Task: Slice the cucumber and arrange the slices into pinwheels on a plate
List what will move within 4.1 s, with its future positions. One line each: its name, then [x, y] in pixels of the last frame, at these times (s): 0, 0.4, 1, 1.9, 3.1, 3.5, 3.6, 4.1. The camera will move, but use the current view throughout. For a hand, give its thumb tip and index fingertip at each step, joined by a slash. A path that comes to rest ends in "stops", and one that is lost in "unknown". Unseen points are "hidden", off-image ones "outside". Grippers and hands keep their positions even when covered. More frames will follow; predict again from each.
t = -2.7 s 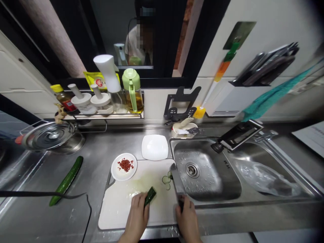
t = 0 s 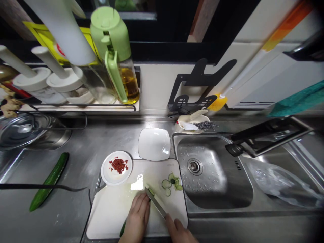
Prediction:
black-handled kitchen knife: hidden [158, 205] [156, 201] [152, 194] hidden [159, 206] [159, 206] [156, 199]

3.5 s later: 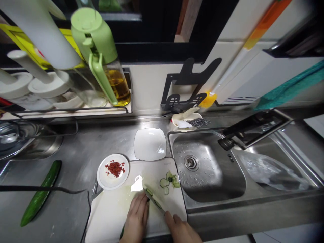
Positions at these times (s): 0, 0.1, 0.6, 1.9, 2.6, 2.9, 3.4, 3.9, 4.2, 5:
black-handled kitchen knife: [158, 205] [158, 205] [155, 199] hidden [160, 209] [159, 206] [155, 201] [151, 196] [153, 197] [161, 211]
right hand: [180, 231]/[165, 219] [180, 231]/[165, 218] [175, 220]/[161, 211] unknown

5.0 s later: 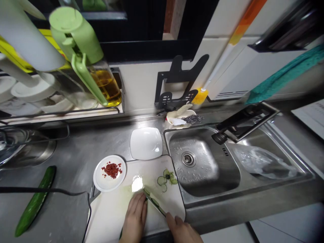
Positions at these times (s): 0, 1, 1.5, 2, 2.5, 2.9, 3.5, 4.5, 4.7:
black-handled kitchen knife: [159, 208] [154, 201] [149, 195] [153, 200] [157, 205] [156, 206] [155, 203] [148, 194] [151, 192]
right hand: [183, 234]/[167, 222] [177, 223]/[163, 216] [170, 211]/[158, 205] unknown

